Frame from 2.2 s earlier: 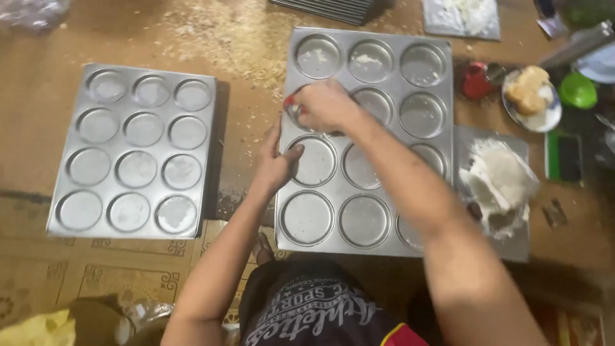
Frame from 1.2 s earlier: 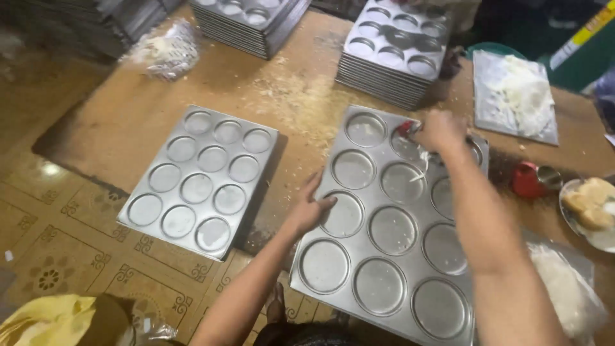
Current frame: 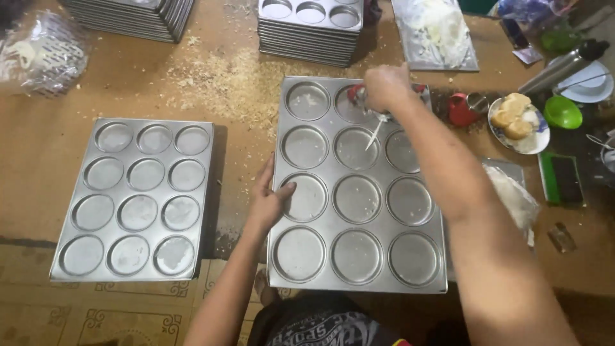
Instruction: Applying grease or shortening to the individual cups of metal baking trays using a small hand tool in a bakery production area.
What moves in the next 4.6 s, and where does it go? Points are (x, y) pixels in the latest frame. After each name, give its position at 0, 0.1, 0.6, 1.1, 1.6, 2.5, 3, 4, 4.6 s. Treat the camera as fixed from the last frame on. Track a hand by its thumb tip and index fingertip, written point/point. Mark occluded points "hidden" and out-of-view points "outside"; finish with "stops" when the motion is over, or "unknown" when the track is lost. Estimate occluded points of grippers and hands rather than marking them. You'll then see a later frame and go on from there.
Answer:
red and grey wiping cloth: (361, 97) (340, 98) (286, 101) (301, 92) (396, 99) (344, 90) (334, 92) (395, 101) (281, 109)
right hand: (373, 96)/(375, 93) (347, 95)/(348, 93) (291, 111)/(293, 106) (313, 91)/(316, 88) (398, 89)/(406, 91) (344, 96)/(350, 97) (338, 95)/(336, 95) (409, 105)/(407, 100) (293, 119)/(291, 110)

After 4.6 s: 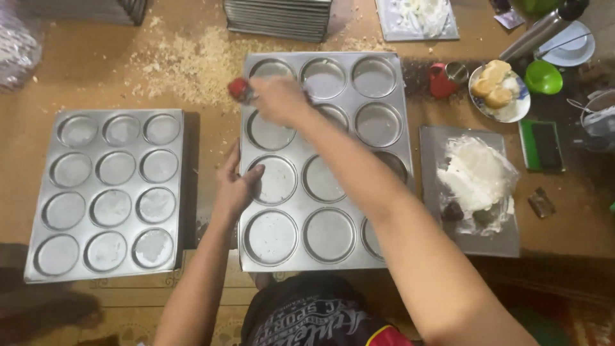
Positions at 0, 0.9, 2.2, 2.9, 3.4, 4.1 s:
red and grey wiping cloth: (241, 91) (282, 36) (463, 201) (386, 201) (382, 208) (382, 208)
metal twelve-cup baking tray: (326, 157) (324, 152) (103, 161) hidden hidden (325, 160)
small dark grease applicator: (453, 211) (453, 211) (453, 211) (453, 211) (475, 198) (398, 225)
left hand: (260, 166)/(240, 140) (258, 163)/(238, 141) (127, 119)/(95, 69) unknown
right hand: (256, 101)/(254, 92) (297, 50)/(296, 40) (455, 209)/(459, 201) (387, 197)/(393, 187) (470, 197)/(478, 196) (391, 237)/(392, 225)

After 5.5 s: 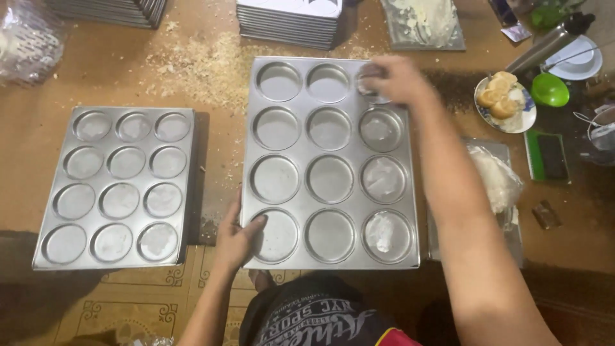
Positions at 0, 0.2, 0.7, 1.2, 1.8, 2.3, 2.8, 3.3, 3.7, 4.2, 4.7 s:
red and grey wiping cloth: (400, 214) (400, 214) (400, 214) (400, 214) (400, 214) (400, 214) (400, 214) (400, 214) (400, 214) (400, 214) (428, 168)
metal twelve-cup baking tray: (329, 158) (325, 156) (311, 151) (329, 151) (319, 147) (330, 156) (315, 162) (324, 162) (320, 149) (325, 150) (323, 159)
small dark grease applicator: (371, 76) (354, 63) (265, 84) (331, 108) (464, 207) (432, 156) (313, 161) (276, 266) (404, 218) (457, 215) (457, 215)
left hand: (266, 216)/(246, 186) (264, 217)/(241, 183) (256, 216)/(237, 179) (265, 214)/(242, 182) (266, 215)/(237, 183) (271, 214)/(250, 188) (238, 213)/(238, 186) (240, 209)/(242, 191) (242, 211)/(236, 195) (250, 207)/(234, 189) (260, 220)/(248, 195)
right hand: (366, 81)/(366, 71) (346, 67)/(350, 59) (260, 104)/(261, 94) (326, 126)/(331, 118) (467, 201)/(466, 200) (421, 165)/(425, 153) (296, 178)/(296, 165) (274, 271)/(266, 259) (400, 215)/(399, 210) (418, 193)/(429, 190) (421, 183)/(424, 175)

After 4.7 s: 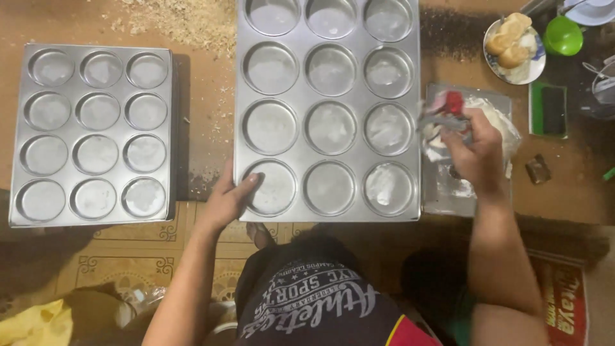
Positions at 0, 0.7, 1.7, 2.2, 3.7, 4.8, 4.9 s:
red and grey wiping cloth: (444, 113) (285, 149) (293, 137) (262, 85) (408, 160) (365, 79) (289, 85)
metal twelve-cup baking tray: (329, 104) (325, 94) (326, 98) (326, 98) (77, 132) (72, 131) (72, 131)
stained metal twelve-cup baking tray: hidden hidden hidden hidden (303, 103) (327, 91) (325, 94)
left hand: (261, 171)/(246, 144) (250, 169)/(228, 133) (250, 129)/(225, 101) (250, 126)/(231, 96) outside (259, 108)/(235, 85) (255, 107)/(234, 82)
right hand: (432, 131)/(437, 122) (303, 159)/(298, 150) (308, 145)/(308, 136) (278, 85)/(273, 76) (408, 172)/(414, 177) (369, 94)/(376, 88) (310, 93)/(310, 85)

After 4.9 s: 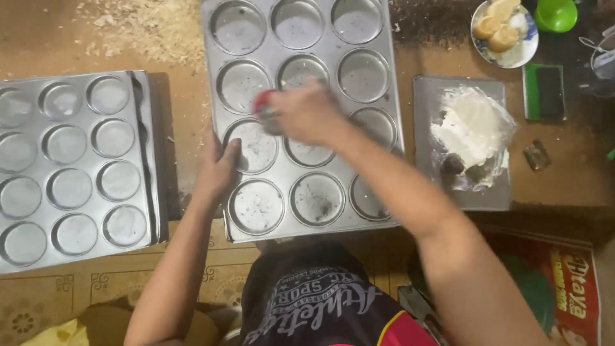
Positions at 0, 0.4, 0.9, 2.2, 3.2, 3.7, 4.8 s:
red and grey wiping cloth: (268, 111) (259, 101) (214, 114) (279, 147) (341, 154) (308, 171) (324, 168)
left hand: (236, 137)/(213, 113) (235, 145)/(213, 117) (227, 147)/(207, 119) (237, 143)/(205, 114) (233, 137)/(204, 101) stops
right hand: (290, 116)/(290, 108) (265, 118)/(270, 110) (217, 110)/(222, 110) (291, 155)/(286, 150) (344, 172)/(349, 167) (329, 169)/(325, 163) (332, 179)/(337, 170)

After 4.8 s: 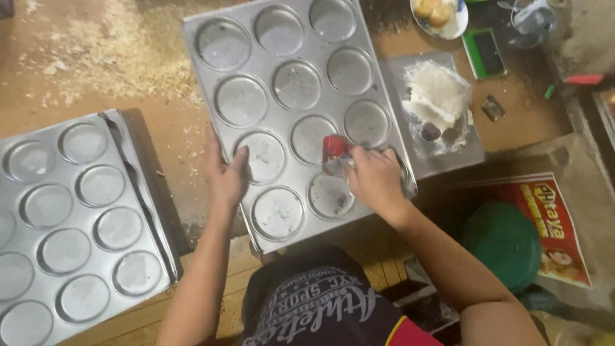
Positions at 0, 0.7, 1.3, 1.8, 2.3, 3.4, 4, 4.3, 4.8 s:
red and grey wiping cloth: (336, 156) (255, 36) outside (187, 53) (254, 35) (388, 45) (274, 42) (387, 25) (356, 15)
left hand: (244, 149)/(208, 123) (245, 148)/(211, 125) (244, 147)/(211, 127) (241, 151)/(208, 130) (242, 151)/(210, 130) (257, 147)/(220, 130) (249, 146)/(217, 131) (247, 148)/(214, 132) (252, 146)/(217, 131)
right hand: (346, 164)/(349, 154) (278, 45)/(276, 41) (226, 1)/outside (192, 54)/(201, 62) (270, 48)/(269, 53) (394, 48)/(400, 49) (290, 44)/(293, 38) (389, 27)/(395, 30) (363, 20)/(367, 18)

